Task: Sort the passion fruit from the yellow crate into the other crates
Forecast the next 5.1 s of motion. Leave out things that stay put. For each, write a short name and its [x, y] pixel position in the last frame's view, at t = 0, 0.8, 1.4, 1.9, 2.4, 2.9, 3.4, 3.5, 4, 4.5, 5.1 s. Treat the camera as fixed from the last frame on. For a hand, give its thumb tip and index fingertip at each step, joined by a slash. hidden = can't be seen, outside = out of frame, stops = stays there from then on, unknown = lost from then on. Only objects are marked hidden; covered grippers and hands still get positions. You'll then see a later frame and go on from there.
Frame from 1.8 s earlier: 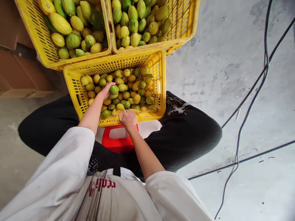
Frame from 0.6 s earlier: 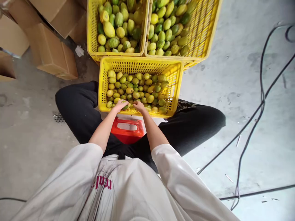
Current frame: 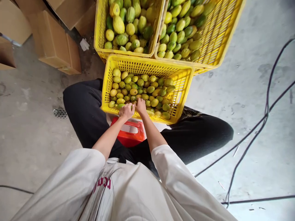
large round green fruit: [129, 106] [131, 105] [131, 118] [132, 119] [128, 115] [129, 109] [130, 112] [129, 110] [129, 113] [127, 111] [131, 109]
smaller oval green fruit: hidden [141, 98] [154, 119] [150, 120] [146, 120] [153, 115] [152, 118] [153, 118] [150, 119] [148, 118] [150, 116]
left hand: [134, 105]/[134, 108] [136, 104]/[132, 103] [138, 122]/[135, 112] [134, 110]/[139, 111] [127, 106]/[134, 102] [121, 104]/[131, 99] [122, 104]/[133, 99] [121, 104]/[132, 98] [123, 103]/[134, 102] [123, 103]/[132, 99] [123, 104]/[131, 97]
right hand: [135, 103]/[137, 99] [143, 94]/[140, 96] [163, 114]/[155, 110] [150, 115]/[151, 112] [147, 119]/[149, 110] [159, 113]/[156, 104] [160, 113]/[156, 107] [161, 114]/[158, 105] [155, 115]/[154, 110] [157, 113]/[152, 106] [157, 113]/[155, 106]

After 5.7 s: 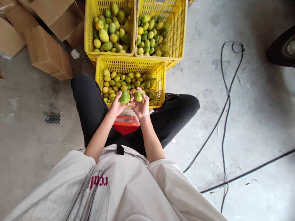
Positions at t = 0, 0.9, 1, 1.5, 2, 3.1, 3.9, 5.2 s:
right hand: [140, 90]/[137, 87] [136, 93]/[138, 90] [137, 94]/[139, 90] [143, 91]/[142, 88] [146, 89]/[140, 89] [143, 90]/[140, 90] [141, 92]/[139, 91] [144, 91]/[146, 91]

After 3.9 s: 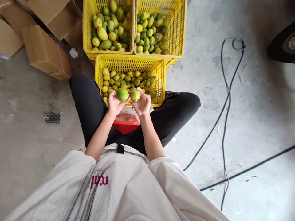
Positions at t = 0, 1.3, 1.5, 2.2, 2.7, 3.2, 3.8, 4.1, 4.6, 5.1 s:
smaller oval green fruit: [136, 96] [143, 96] [140, 95] [138, 97] [140, 95] [139, 96] [139, 96] [138, 96] [137, 94] [134, 96]
left hand: [115, 89]/[122, 87] [120, 90]/[124, 86] [118, 91]/[124, 85] [119, 89]/[124, 85] [118, 89]/[122, 86] [118, 88]/[123, 83] [123, 90]/[124, 85] [120, 90]/[125, 86] [121, 88]/[123, 83] [121, 88]/[124, 89]
right hand: [141, 90]/[139, 90] [144, 89]/[146, 90] [146, 89]/[143, 89] [141, 89]/[141, 90] [143, 88]/[141, 89] [142, 89]/[143, 90] [140, 89]/[141, 90] [139, 89]/[140, 90] [141, 88]/[140, 88] [134, 92]/[135, 90]

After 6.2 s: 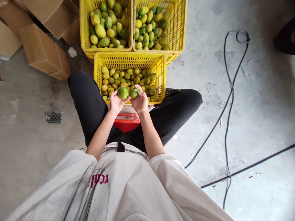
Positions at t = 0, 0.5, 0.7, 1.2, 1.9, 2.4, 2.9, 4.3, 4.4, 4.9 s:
large round green fruit: [123, 93] [124, 95] [125, 95] [125, 92] [124, 96] [124, 92] [127, 98] [125, 100] [123, 98] [127, 94]
left hand: [117, 89]/[122, 85] [122, 87]/[122, 85] [124, 88]/[123, 87] [119, 87]/[123, 86] [122, 88]/[124, 89] [119, 87]/[123, 86] [127, 91]/[128, 92] [126, 92]/[125, 94] [122, 90]/[123, 92] [125, 90]/[126, 88]
right hand: [137, 90]/[136, 87] [134, 87]/[135, 87] [134, 87]/[135, 89] [141, 86]/[139, 86] [132, 90]/[135, 89] [139, 87]/[137, 87] [137, 86]/[135, 92] [133, 90]/[133, 93] [137, 88]/[134, 91] [133, 90]/[137, 90]

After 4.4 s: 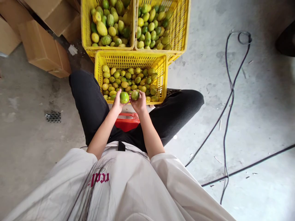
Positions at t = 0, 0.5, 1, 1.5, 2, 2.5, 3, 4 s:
large round green fruit: [124, 98] [128, 93] [122, 93] [123, 93] [123, 92] [123, 93] [126, 92] [123, 92]
left hand: [123, 89]/[124, 91] [126, 89]/[127, 87] [116, 86]/[122, 85] [121, 86]/[125, 85] [117, 88]/[124, 84] [120, 84]/[124, 87] [120, 88]/[126, 84] [118, 85]/[123, 86]
right hand: [138, 87]/[135, 91] [134, 90]/[138, 90] [141, 86]/[138, 87] [135, 87]/[138, 88] [142, 85]/[139, 85] [138, 85]/[135, 87] [142, 85]/[139, 85] [138, 87]/[139, 85]

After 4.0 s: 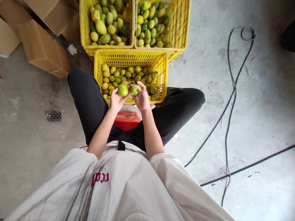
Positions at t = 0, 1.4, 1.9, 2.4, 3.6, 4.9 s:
large round green fruit: [123, 91] [128, 96] [128, 95] [129, 95] [126, 95] [123, 89]
smaller oval green fruit: [135, 90] [136, 93] [140, 93] [141, 92] [138, 93] [139, 89]
left hand: [118, 85]/[122, 85] [131, 91]/[128, 92] [123, 88]/[127, 89] [130, 88]/[129, 90] [126, 88]/[125, 89] [118, 87]/[122, 83]
right hand: [138, 86]/[138, 84] [134, 87]/[137, 88] [140, 86]/[142, 87] [145, 84]/[141, 87] [138, 86]/[140, 87] [144, 83]/[140, 81]

